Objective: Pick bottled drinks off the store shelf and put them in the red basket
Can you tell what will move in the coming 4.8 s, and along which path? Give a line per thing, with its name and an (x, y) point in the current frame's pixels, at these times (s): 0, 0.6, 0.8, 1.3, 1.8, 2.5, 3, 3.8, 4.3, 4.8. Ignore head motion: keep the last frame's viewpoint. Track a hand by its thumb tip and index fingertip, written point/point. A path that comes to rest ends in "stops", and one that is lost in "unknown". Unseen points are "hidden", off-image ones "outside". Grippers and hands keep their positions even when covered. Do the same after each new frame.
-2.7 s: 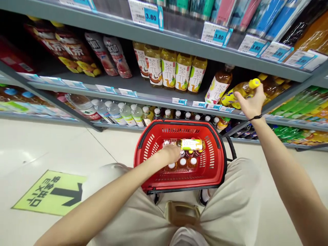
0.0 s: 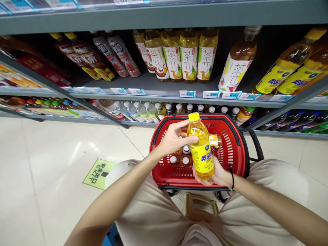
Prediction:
left hand: (198, 140)/(200, 122) (199, 140)/(199, 124) (198, 140)/(199, 124) (197, 140)/(200, 123) (198, 139)/(200, 123) (199, 137)/(200, 122) (200, 136)/(201, 122) (198, 134)/(200, 122) (199, 131)/(200, 122) (198, 129)/(199, 123)
right hand: (204, 150)/(193, 173) (204, 152)/(193, 173) (204, 151)/(193, 169) (204, 152)/(195, 170) (203, 151)/(192, 168) (203, 151)/(192, 169) (204, 151)/(196, 169) (204, 150)/(195, 167) stops

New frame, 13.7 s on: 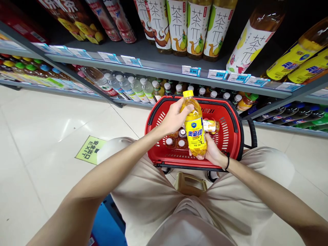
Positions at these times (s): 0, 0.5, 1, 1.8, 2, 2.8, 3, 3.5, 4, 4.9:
yellow-capped drink bottle with yellow label: (195, 124) (195, 125) (194, 125) (194, 125) (194, 125) (192, 116) (194, 120) (195, 120) stops
left hand: (193, 105)/(193, 107) (192, 105)/(194, 106) (192, 105)/(194, 107) (192, 105)/(193, 107) (193, 104)/(194, 106) (190, 93)/(193, 94) (192, 97)/(195, 94) (193, 102)/(198, 94) (194, 103)/(199, 93) (195, 102)/(201, 93)
right hand: (201, 132)/(187, 140) (201, 132)/(187, 141) (200, 132)/(187, 141) (201, 132)/(187, 140) (202, 131)/(187, 140) (202, 132)/(191, 140) (203, 132)/(191, 139) (206, 134)/(193, 142) (208, 132)/(192, 146) (207, 133)/(188, 144)

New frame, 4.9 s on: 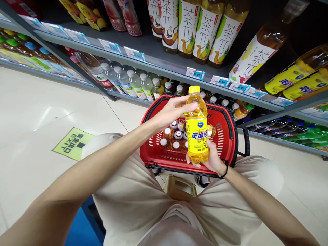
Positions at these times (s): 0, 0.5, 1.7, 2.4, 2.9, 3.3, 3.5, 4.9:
yellow-capped drink bottle with yellow label: (197, 126) (196, 126) (197, 118) stops
left hand: (200, 106)/(205, 98) (199, 106)/(204, 98) (196, 95)/(193, 92) stops
right hand: (207, 138)/(186, 147) (206, 138)/(185, 147) (209, 128)/(194, 137) (208, 129)/(195, 138) stops

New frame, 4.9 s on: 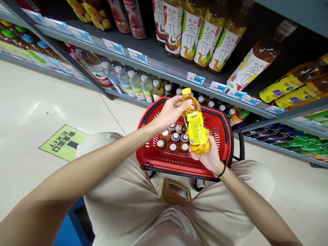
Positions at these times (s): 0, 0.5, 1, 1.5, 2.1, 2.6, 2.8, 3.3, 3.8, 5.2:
yellow-capped drink bottle with yellow label: (195, 123) (195, 124) (195, 122) (195, 123) (195, 123) (195, 123) (196, 123) (195, 123) (195, 123) (186, 124)
right hand: (204, 134)/(191, 140) (204, 134)/(191, 141) (204, 134)/(190, 141) (204, 134)/(191, 141) (204, 134)/(191, 141) (204, 134)/(191, 141) (204, 134)/(191, 141) (204, 134)/(191, 141) (204, 133)/(191, 140) (193, 143)/(190, 139)

